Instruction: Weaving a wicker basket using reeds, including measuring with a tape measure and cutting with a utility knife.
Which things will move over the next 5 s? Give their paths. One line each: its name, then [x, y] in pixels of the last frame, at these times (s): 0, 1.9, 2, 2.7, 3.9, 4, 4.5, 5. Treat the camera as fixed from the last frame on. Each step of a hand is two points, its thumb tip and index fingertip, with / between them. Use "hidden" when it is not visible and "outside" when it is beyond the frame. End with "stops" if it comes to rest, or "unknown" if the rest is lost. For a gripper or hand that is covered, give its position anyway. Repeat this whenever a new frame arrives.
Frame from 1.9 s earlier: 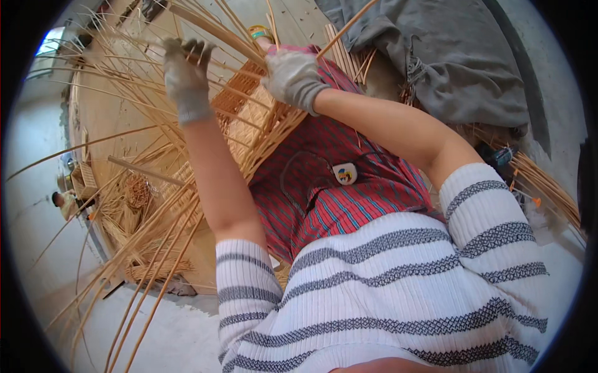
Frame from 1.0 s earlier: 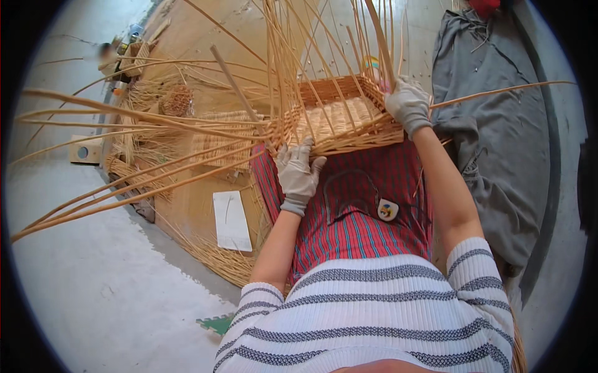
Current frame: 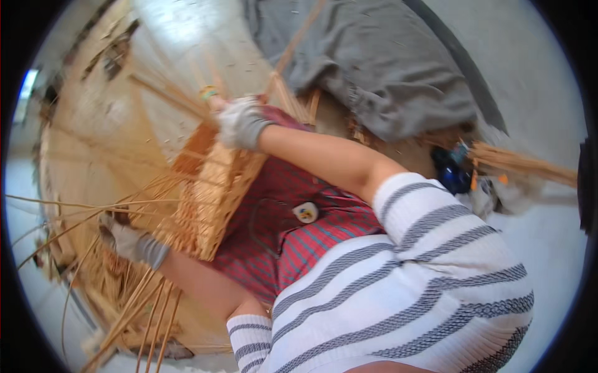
long wicker reed: hidden [366, 132] [366, 132] [372, 128] [364, 221] [245, 305] [235, 258] [291, 193]
long wicker reed: hidden hidden hidden [358, 105] [260, 264] [245, 289] [244, 246] [251, 243]
long wicker reed: hidden hidden hidden hidden hidden hidden [246, 248] [240, 304]
left hand: [103, 217]/[107, 215] [279, 208]/[280, 197] [279, 208]/[280, 197] [280, 200]/[282, 189] [209, 339]/[209, 337] [215, 317]/[217, 312] [220, 322]/[240, 313] [226, 264]/[254, 262]
right hand: [228, 132]/[229, 118] [356, 127]/[355, 126] [354, 128]/[354, 127] [350, 111]/[349, 116] outside [271, 295]/[251, 302] [280, 150]/[263, 152] [258, 253]/[246, 248]

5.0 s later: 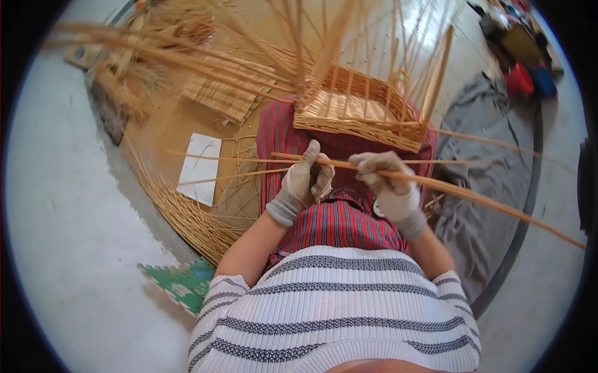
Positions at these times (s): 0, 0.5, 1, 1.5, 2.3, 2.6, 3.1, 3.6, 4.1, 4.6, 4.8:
long wicker reed: [435, 184] [458, 138] [459, 157] [477, 154] [371, 47] [482, 131] [414, 111] [476, 122] [488, 120] [484, 115] [484, 115]
long wicker reed: [336, 162] [358, 165] [358, 165] [358, 165] [358, 165] [358, 165] [358, 165] [358, 165] [358, 165] [358, 165] [327, 163]
long wicker reed: [271, 172] [357, 164] stops
left hand: [312, 143]/[327, 172] [324, 129]/[329, 104] [323, 131]/[319, 102] [339, 104]/[340, 120] [350, 106]/[347, 122] [357, 116]/[349, 123] [346, 104]/[344, 117] [391, 122]/[383, 126] [388, 123]/[375, 124] [363, 123]/[354, 108] [293, 146]/[290, 136]
right hand: [369, 173]/[371, 160] [460, 141]/[464, 141] [430, 154]/[436, 154] [428, 143]/[430, 143] [357, 25]/[371, 19] [446, 129]/[419, 127] [395, 105]/[402, 108] [436, 119]/[445, 116] [462, 109]/[462, 95] [447, 125]/[441, 121] [365, 172]/[362, 160]

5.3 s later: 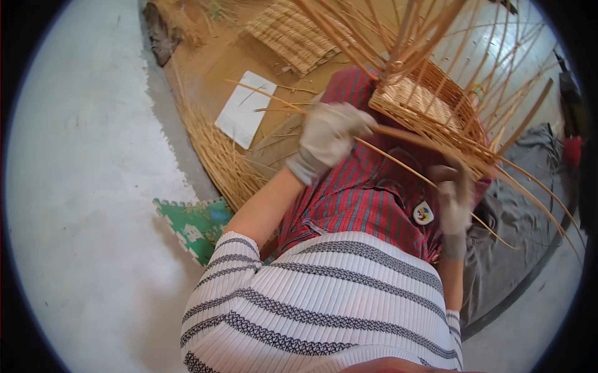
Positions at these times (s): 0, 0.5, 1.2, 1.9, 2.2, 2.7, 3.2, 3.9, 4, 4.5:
long wicker reed: [411, 138] [483, 155] [472, 169] [495, 163] [444, 41] [524, 192] [518, 204] [542, 177] [532, 170] [513, 116]
left hand: [368, 140]/[374, 131] [368, 107]/[366, 101] [370, 93]/[363, 84] [412, 110]/[406, 113] [412, 99]/[403, 111] [420, 106]/[408, 111] [442, 103]/[435, 100] [460, 119]/[447, 111] [459, 114]/[447, 98] [477, 139]/[466, 141]
right hand: [448, 181]/[456, 163] [494, 170]/[499, 168] [464, 157]/[468, 156] [469, 135]/[471, 134] [440, 37]/[449, 22] [488, 151]/[478, 148] [489, 163]/[497, 167] [511, 161]/[511, 155] [508, 159]/[510, 152] [527, 120]/[545, 116]

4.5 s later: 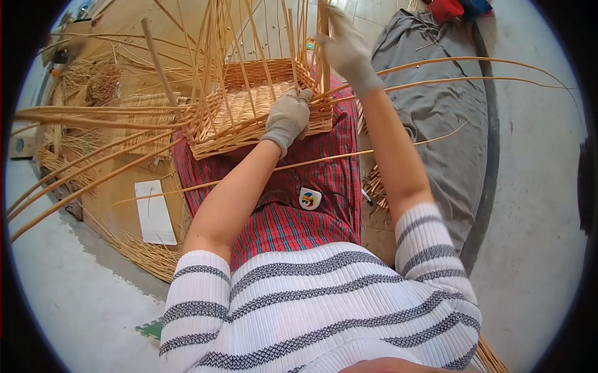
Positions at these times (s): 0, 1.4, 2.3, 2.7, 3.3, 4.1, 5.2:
long wicker reed: [304, 163] [304, 163] [266, 134] [321, 182] [255, 266] [233, 283] [155, 279]
left hand: [308, 92]/[304, 102] [253, 143]/[247, 121] [174, 183]/[177, 172] [167, 174]/[158, 162] [170, 163]/[180, 163] [161, 166]/[168, 162] [169, 166]/[177, 171]
right hand: [332, 32]/[341, 8] [250, 114]/[241, 86] [343, 96]/[343, 91] [225, 167]/[209, 182] [155, 233]/[153, 235] [132, 220]/[130, 211] [204, 150]/[211, 142]

